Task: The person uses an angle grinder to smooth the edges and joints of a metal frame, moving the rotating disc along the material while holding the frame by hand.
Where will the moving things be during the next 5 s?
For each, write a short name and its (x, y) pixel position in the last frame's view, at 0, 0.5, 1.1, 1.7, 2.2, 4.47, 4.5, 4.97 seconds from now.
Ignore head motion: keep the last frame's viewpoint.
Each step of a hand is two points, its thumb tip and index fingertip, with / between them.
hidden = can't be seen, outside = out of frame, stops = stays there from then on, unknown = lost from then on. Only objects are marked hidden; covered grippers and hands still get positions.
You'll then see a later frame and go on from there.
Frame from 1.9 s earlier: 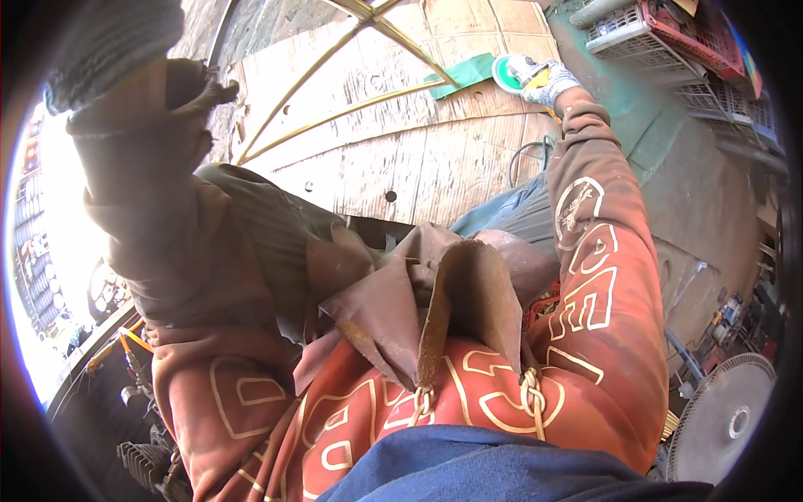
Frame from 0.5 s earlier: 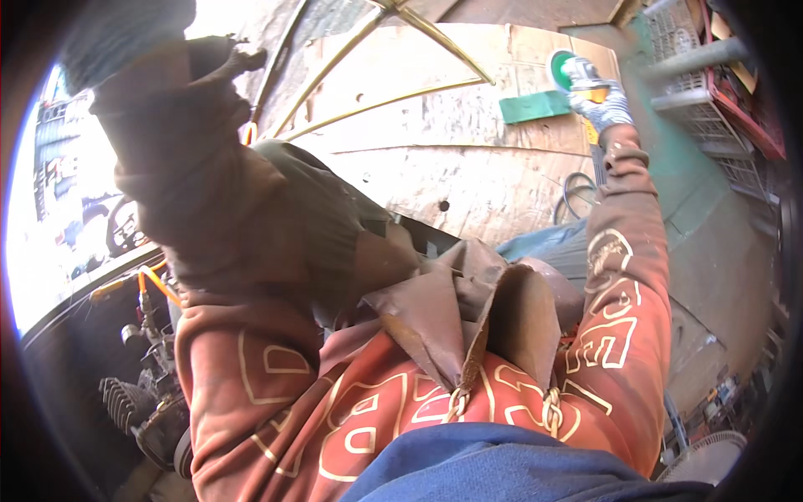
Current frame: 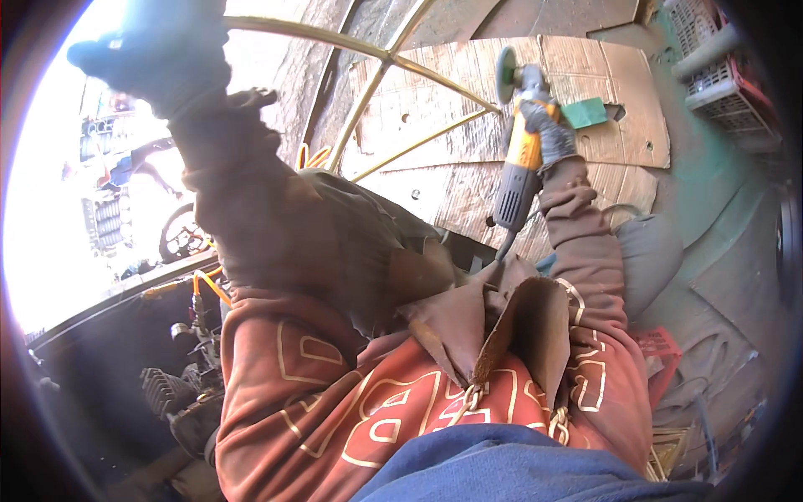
yellow angle grinder with green disc: (524, 138) (476, 145) (455, 129) (471, 131) (481, 134) (450, 133) (448, 131) (428, 115)
gold metal tube frame: (389, 58) (367, 64) (370, 62) (380, 58) (384, 56) (348, 60) (346, 59) (347, 52)
left hand: (128, 8)/(168, 4) (101, 40)/(125, 47) (93, 52)/(130, 46) (87, 54)/(131, 51) (101, 36)/(133, 46) (134, 53)/(152, 48) (136, 47)/(153, 42) (180, 41)/(175, 38)
right hand: (524, 105)/(529, 100) (468, 125)/(474, 116) (438, 126)/(458, 106) (442, 130)/(465, 106) (452, 128)/(464, 109) (440, 122)/(451, 110) (439, 123)/(452, 110) (406, 115)/(437, 94)

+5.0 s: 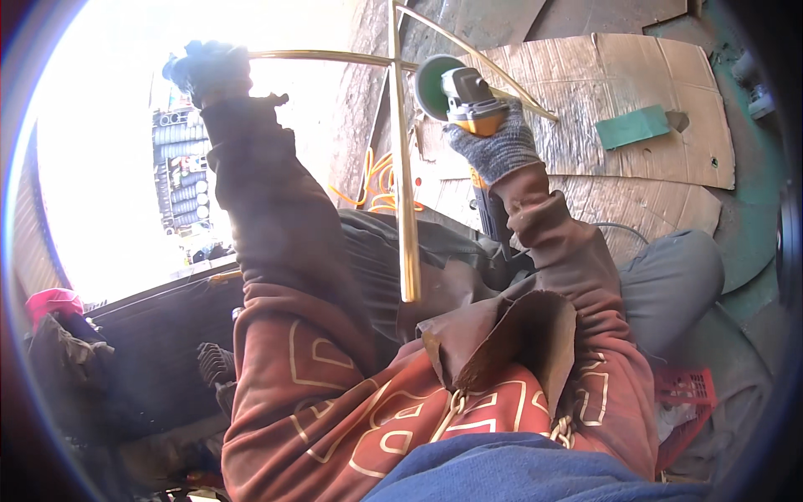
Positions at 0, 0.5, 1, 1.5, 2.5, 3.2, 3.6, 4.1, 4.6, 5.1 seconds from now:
yellow angle grinder with green disc: (478, 127) (486, 126) (509, 118) (534, 129) (515, 128) (534, 125) (522, 133) (523, 143) (536, 155) (536, 157)
gold metal tube frame: (395, 63) (400, 61) (421, 43) (422, 55) (426, 69) (429, 68) (422, 78) (402, 89) (391, 90) (386, 95)
left hand: (228, 64)/(223, 62) (204, 68)/(205, 69) outside (213, 34)/(213, 42) (195, 50)/(202, 52) (197, 44)/(200, 60) (197, 73)/(203, 82) (197, 89)/(203, 106) (207, 96)/(210, 107) (208, 107)/(213, 113)
right hand: (453, 128)/(487, 104) (469, 129)/(502, 104) (485, 112)/(503, 99) (510, 119)/(520, 111) (489, 130)/(510, 110) (510, 126)/(522, 113) (499, 131)/(512, 118) (499, 136)/(508, 118) (520, 134)/(526, 125) (515, 146)/(528, 137)

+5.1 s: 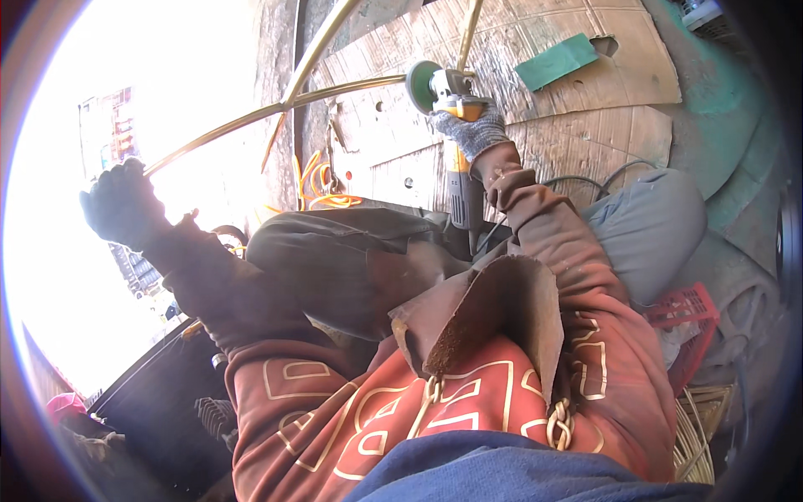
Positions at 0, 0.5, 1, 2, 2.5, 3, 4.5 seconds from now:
yellow angle grinder with green disc: (458, 119) (467, 116) (448, 116) (451, 125) (458, 139) stops
gold metal tube frame: (286, 104) (286, 105) (283, 109) (277, 126) (283, 125) (284, 115) (266, 95)
left hand: (120, 177)/(126, 182) (118, 177)/(122, 182) (123, 180)/(127, 188) (149, 190)/(150, 190) (159, 191)/(158, 191) (142, 185)/(141, 187) (151, 132)/(150, 132)
right hand: (432, 115)/(444, 102) (446, 109)/(456, 102) (425, 109)/(443, 95) (429, 122)/(453, 108) (459, 149)/(464, 146) (462, 154)/(465, 151) (467, 122)/(465, 118)

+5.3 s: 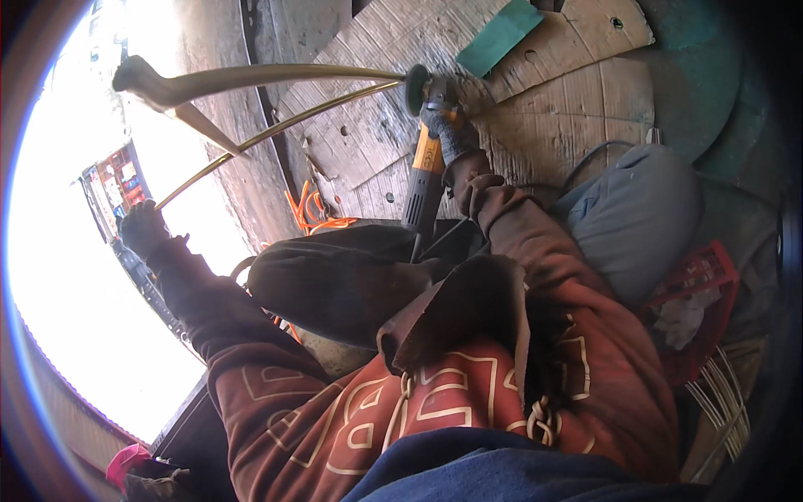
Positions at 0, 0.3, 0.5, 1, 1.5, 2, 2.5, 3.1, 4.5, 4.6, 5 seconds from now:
yellow angle grinder with green disc: (430, 136) (426, 137) (428, 131) (419, 140) (429, 143) (431, 130) (432, 116) (431, 114) (425, 129) (415, 131) (423, 137)
gold metal tube frame: (240, 149) (237, 152) (237, 155) (237, 157) (225, 127) (224, 115) (220, 97) (213, 87) (215, 91) (215, 91) (221, 104)
left hand: (149, 211)/(149, 211) (151, 211)/(150, 210) (149, 211)/(152, 213) (153, 218)/(151, 217) (136, 189)/(134, 188) (125, 174)/(125, 171) (111, 157)/(113, 149) (95, 148)/(97, 142) (93, 151)/(94, 143) (94, 154)/(94, 147) (93, 178)/(97, 170)
right hand: (432, 118)/(432, 114) (430, 119)/(429, 115) (434, 128)/(432, 125) (430, 139)/(427, 136) (426, 117)/(424, 116) (422, 118)/(425, 118) (428, 92)/(432, 95) (417, 99)/(425, 95) (402, 121)/(411, 112) (398, 125)/(408, 115) (410, 125)/(417, 116)

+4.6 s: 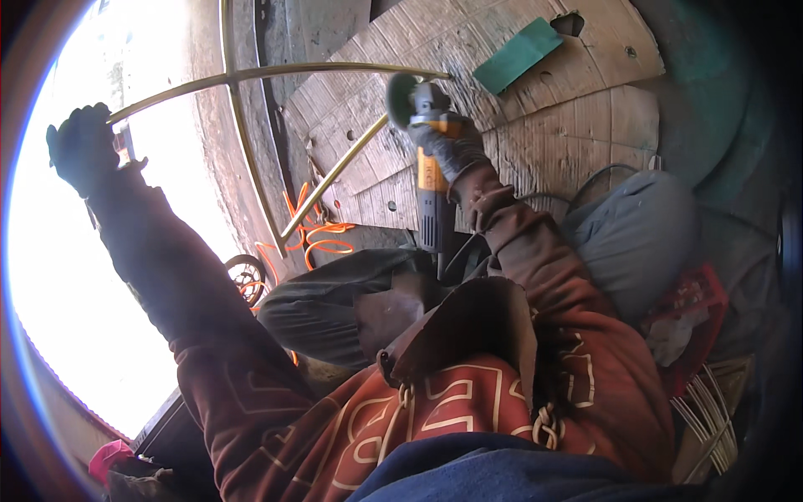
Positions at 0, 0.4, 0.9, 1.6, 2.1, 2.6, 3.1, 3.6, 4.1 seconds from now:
yellow angle grinder with green disc: (430, 141) (436, 148) (430, 139) (426, 143) (450, 144) (438, 148) (454, 133) (452, 125) (421, 124)
gold metal tube frame: (231, 77) (237, 91) (236, 105) (239, 105) (270, 43) (244, 60) (232, 69) (234, 69) (239, 66)
left hand: (99, 126)/(100, 118) (95, 150)/(101, 142) (87, 178)/(91, 174) (102, 163)/(98, 176) (310, 21)/(309, 27) (267, 70)/(273, 57) (258, 73)/(269, 59) (255, 77)/(264, 59) (264, 79)/(275, 56)
right hand: (415, 133)/(424, 124) (425, 134)/(432, 126) (424, 118)/(434, 116) (409, 139)/(425, 128) (427, 146)/(453, 124) (412, 149)/(436, 127) (433, 133)/(452, 110) (435, 103)/(445, 95) (397, 118)/(412, 101)

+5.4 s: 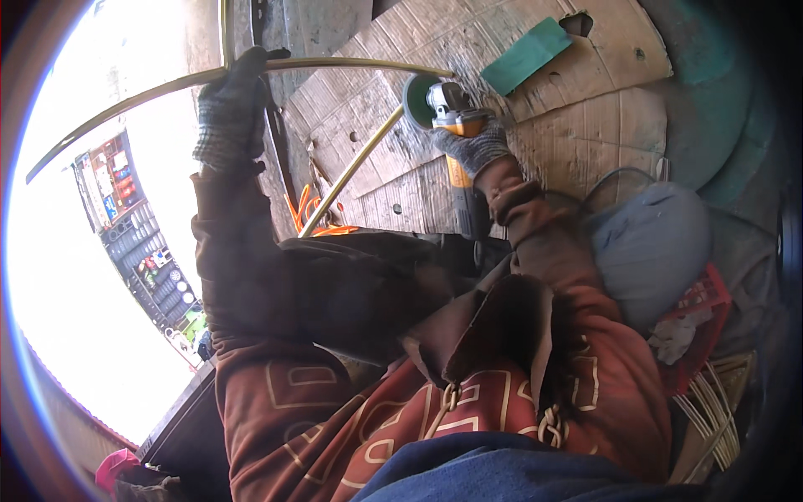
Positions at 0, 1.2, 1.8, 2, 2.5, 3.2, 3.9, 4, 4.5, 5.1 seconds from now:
yellow angle grinder with green disc: (457, 134) (441, 134) (436, 136) (457, 126) (408, 117) (453, 119) (393, 120) (432, 121) (448, 133) (383, 135)
gold metal tube frame: (230, 73) (228, 73) (225, 75) (229, 64) (230, 61) (227, 49) (224, 108) (223, 123) (239, 145) (236, 127)
left hand: (256, 77)/(260, 68) (246, 62)/(254, 64) (246, 65)/(252, 80) (250, 75)/(257, 53) (247, 75)/(258, 49) (249, 59)/(259, 33) (205, 92)/(206, 84) (213, 104)/(215, 100) (229, 125)/(230, 104) (232, 109)/(234, 80)
right hand: (431, 133)/(454, 110) (427, 124)/(445, 114) (414, 133)/(436, 117) (436, 121)/(450, 109) (387, 111)/(395, 96) (433, 96)/(441, 91) (371, 129)/(399, 103) (413, 111)/(426, 100) (423, 119)/(434, 111) (359, 148)/(381, 111)

